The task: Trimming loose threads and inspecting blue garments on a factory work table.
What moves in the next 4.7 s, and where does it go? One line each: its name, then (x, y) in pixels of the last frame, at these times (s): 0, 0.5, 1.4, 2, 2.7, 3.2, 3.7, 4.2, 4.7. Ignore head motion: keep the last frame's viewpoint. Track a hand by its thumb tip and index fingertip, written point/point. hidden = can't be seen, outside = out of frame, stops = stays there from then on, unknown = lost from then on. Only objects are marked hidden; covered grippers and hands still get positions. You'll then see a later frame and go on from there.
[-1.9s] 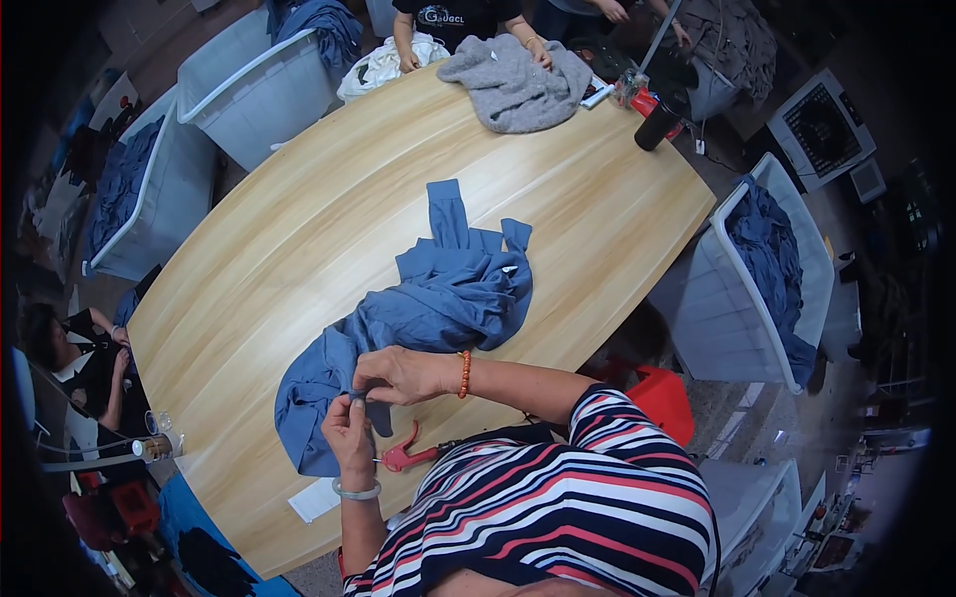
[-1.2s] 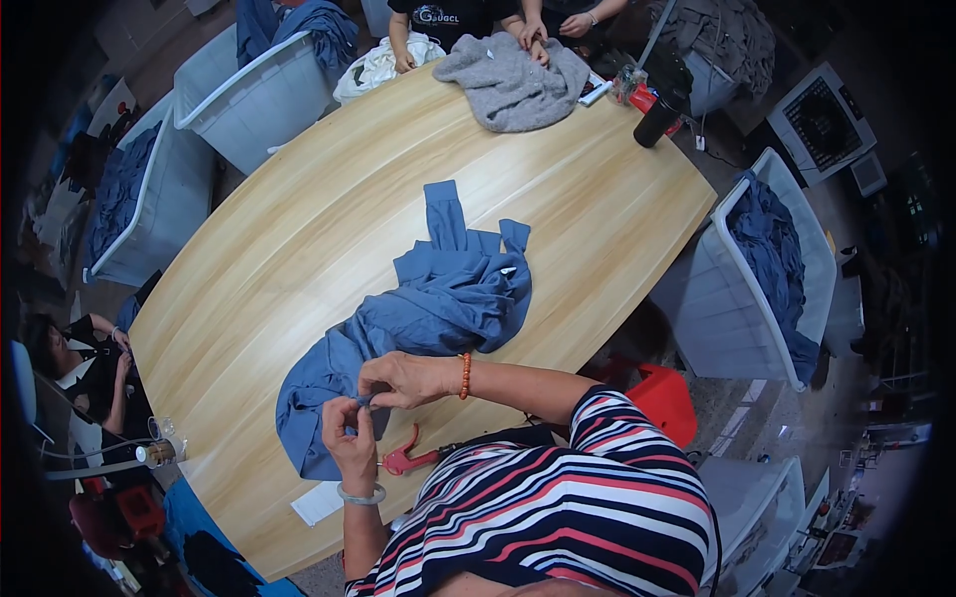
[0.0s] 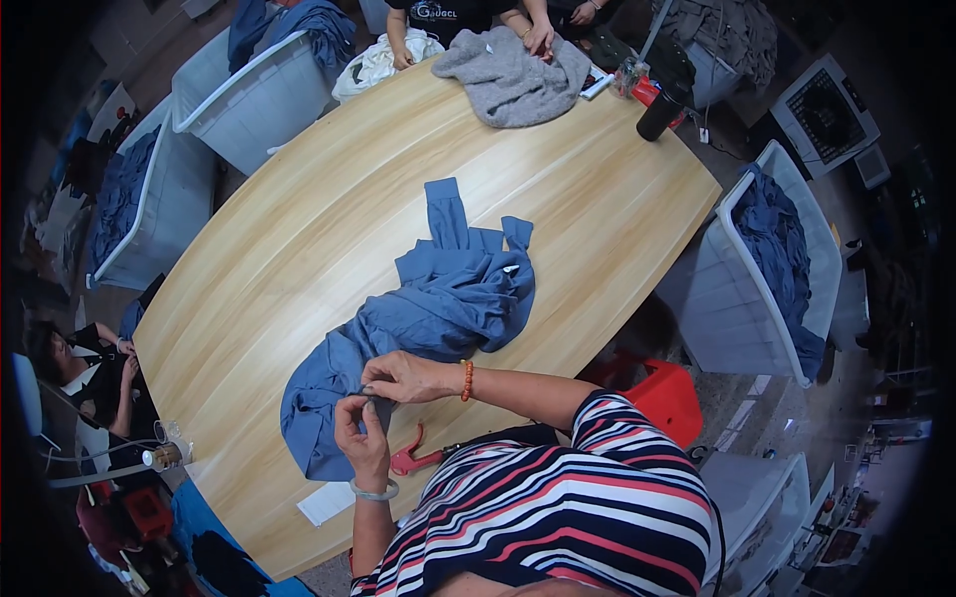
blue shirt: (421, 322) (421, 322) (421, 323) (400, 332) (404, 327) (407, 333) (357, 360) (346, 345) (164, 337)
left hand: (369, 405)/(366, 403) (362, 401)/(359, 399) (357, 413)/(353, 404) (372, 406)/(368, 398) (361, 407)/(357, 402) (361, 413)/(356, 407) (306, 430)/(281, 418) (304, 372)/(286, 352) (109, 351)/(88, 359)
right hand: (371, 391)/(372, 386) (374, 393)/(373, 387) (374, 410)/(363, 400) (386, 403)/(385, 396) (371, 398)/(375, 392) (374, 414)/(367, 407) (396, 345)/(382, 337) (344, 373)/(320, 358) (403, 321)/(395, 318)

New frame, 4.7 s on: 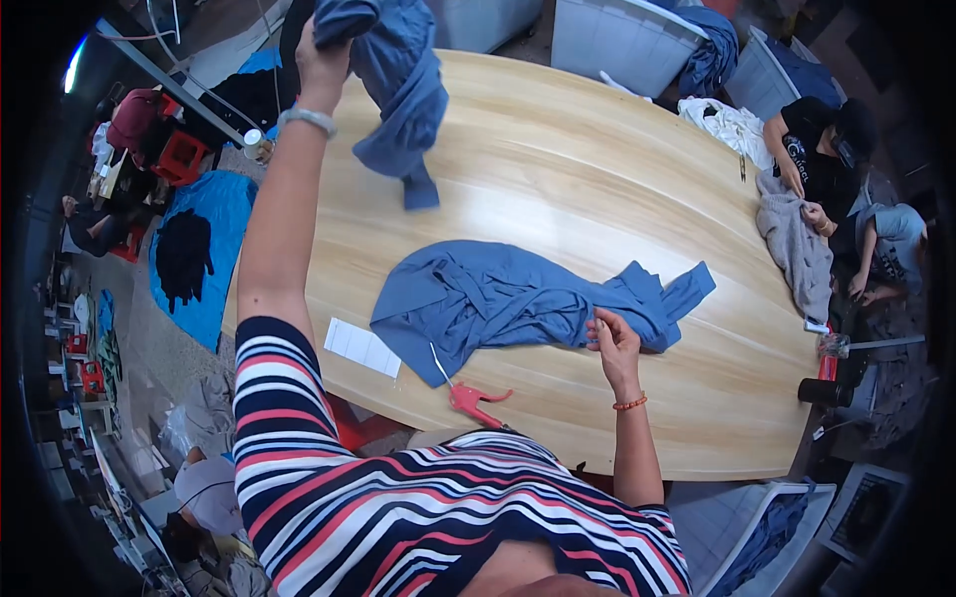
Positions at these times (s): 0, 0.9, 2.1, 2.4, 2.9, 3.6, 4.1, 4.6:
blue shirt: (396, 82) (372, 84) stops
blue shirt: (515, 298) (537, 323) (581, 327) (580, 325) (589, 327) (597, 326) (602, 328) (608, 331)
left hand: (357, 31)/(325, 11) (449, 298)/(439, 258) (486, 313)/(495, 301) (492, 305)/(499, 302) (522, 340)/(519, 314) (514, 316)/(518, 313) (511, 313)/(511, 316) (508, 303)/(510, 293)
right hand: (600, 321)/(595, 311) (627, 350)/(627, 342) (498, 314)/(501, 311) (501, 311)/(505, 310) (523, 298)/(525, 304) (530, 303)/(530, 304) (529, 312)/(533, 306) (527, 327)/(530, 317)

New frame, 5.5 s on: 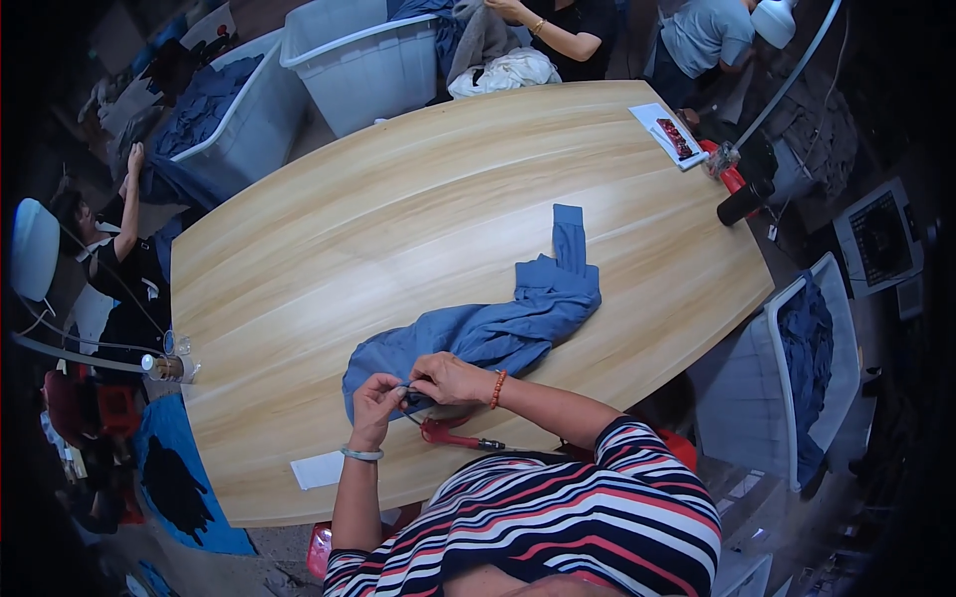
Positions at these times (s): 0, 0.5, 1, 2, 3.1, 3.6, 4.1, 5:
left hand: (402, 388)/(399, 383) (402, 384)/(401, 379) (394, 390)/(397, 383) (395, 401)/(396, 396) (390, 390)/(396, 381) (406, 396)/(396, 375) (403, 386)/(398, 380) (406, 370)/(409, 363)
right hand: (416, 386)/(417, 379) (416, 381)/(419, 374) (431, 363)/(436, 359) (517, 150)/(536, 125) (416, 370)/(426, 379) (409, 389)/(408, 382) (412, 389)/(411, 381) (416, 298)/(418, 300)

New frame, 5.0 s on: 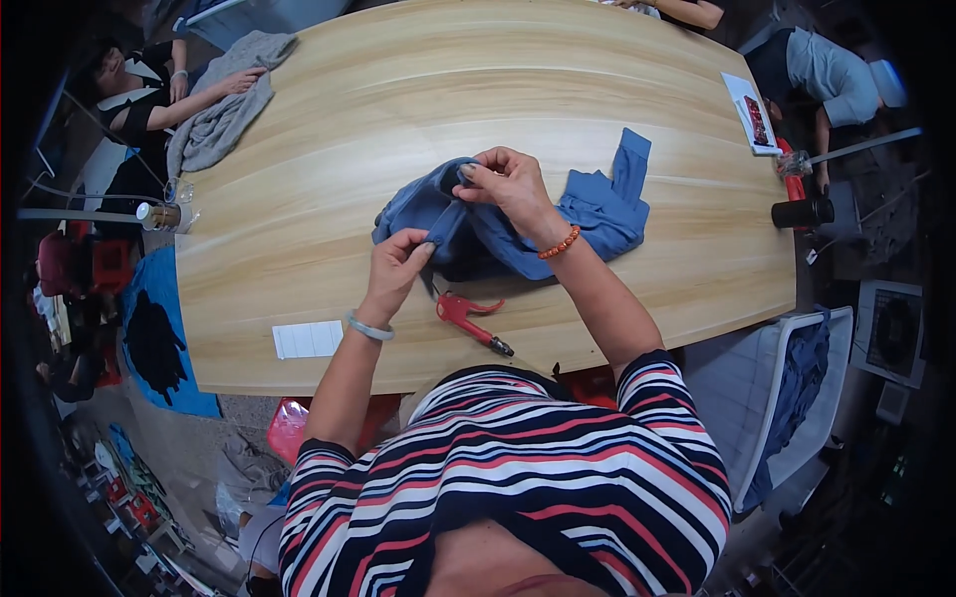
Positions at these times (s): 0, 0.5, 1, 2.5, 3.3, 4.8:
blue shirt: (500, 231) (527, 225) (529, 218) (514, 214) (509, 221) (503, 229)
white garment: outside outside outside outside outside (280, 110)
left hand: (428, 243)/(432, 236) (419, 235)/(420, 228) (427, 230)/(426, 225) (442, 233)/(440, 228) (458, 262)/(458, 249) (211, 110)/(205, 106)
right hand: (464, 166)/(465, 168) (434, 223)/(436, 223) (444, 232)/(445, 222) (458, 229)/(461, 230) (467, 246)/(468, 238) (534, 233)/(541, 234)

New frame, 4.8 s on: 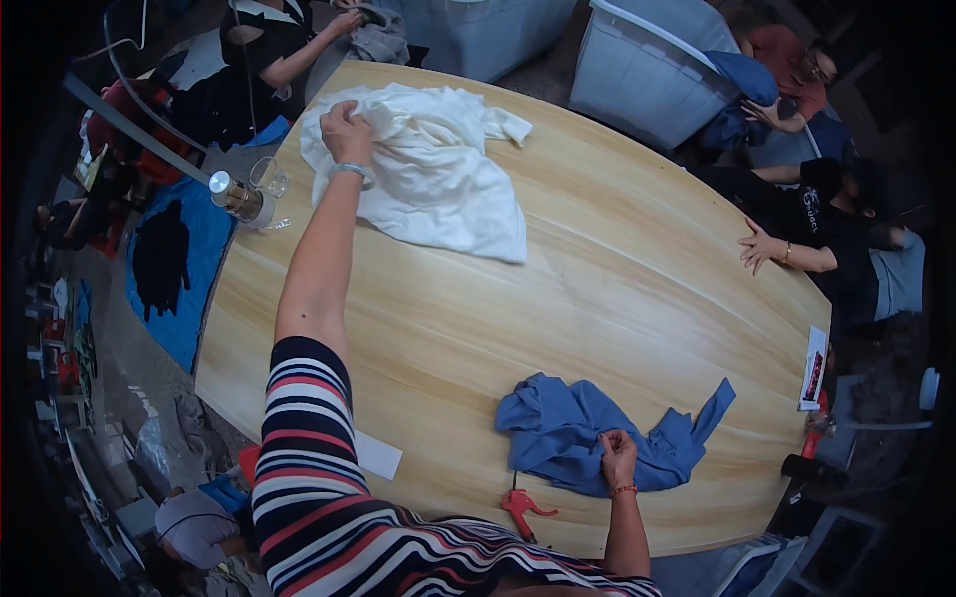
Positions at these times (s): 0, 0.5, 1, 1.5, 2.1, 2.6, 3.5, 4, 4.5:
blue shirt: (590, 433) (590, 433) (590, 433) (585, 418) (599, 425) (544, 458) (586, 460) (613, 477) (608, 474)
red air blow gun: (520, 509) (524, 522) (486, 506) (442, 498) (405, 482) (431, 511) stops
left hand: (358, 117)/(353, 105) (510, 521)/(539, 510) (466, 499)/(493, 491) (417, 479)/(439, 469) (381, 460)/(399, 446) (481, 451)/(505, 425) (499, 452)/(514, 438) (514, 425)/(521, 422) (510, 454)/(515, 443)
right hand: (602, 436)/(606, 439) (596, 429)/(600, 427) (592, 470)/(611, 452) (627, 449)/(637, 429) (607, 451)/(627, 433) (550, 501)/(564, 488) (514, 445)/(517, 442) (559, 443)/(552, 434) (529, 461)/(531, 452)

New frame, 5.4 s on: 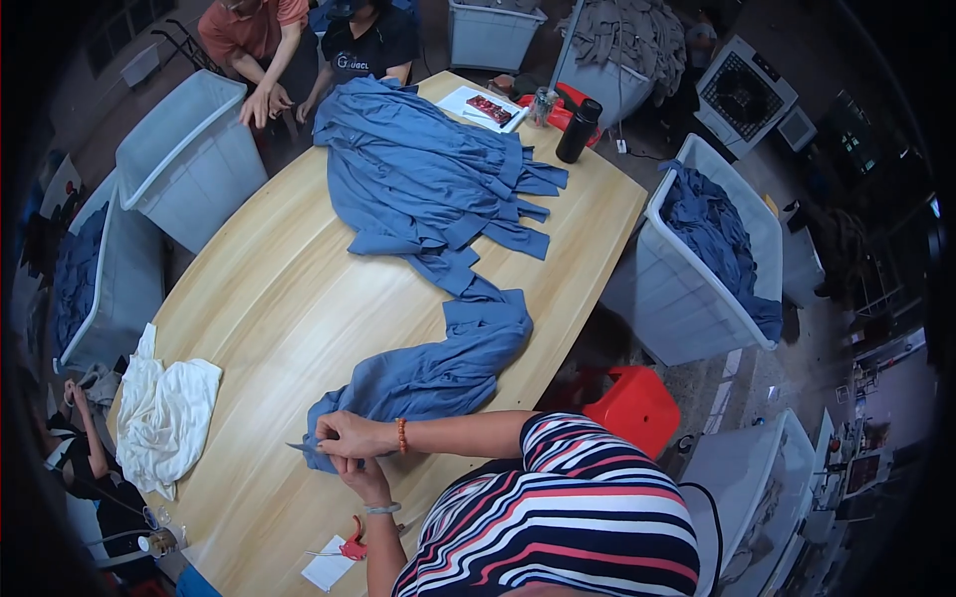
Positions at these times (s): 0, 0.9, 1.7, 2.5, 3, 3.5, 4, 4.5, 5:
blue shirt: (426, 376) (420, 381) (402, 389) (397, 386) (398, 385) (408, 379) (419, 375) (414, 384) (416, 390)
left hand: (366, 442)/(351, 436) (356, 474)/(354, 463) (363, 452)/(360, 443) (337, 448)/(339, 442) (349, 445)/(346, 441) (347, 455)/(342, 448) (358, 465)/(351, 459) (348, 461)/(344, 460) (345, 471)/(337, 469)
right hand: (320, 443)/(324, 437) (324, 421)/(330, 418) (337, 430)/(343, 423) (341, 432)/(342, 432) (356, 440)/(349, 434) (358, 449)/(347, 443) (365, 457)/(357, 451) (358, 450)/(360, 447) (352, 463)/(353, 457)

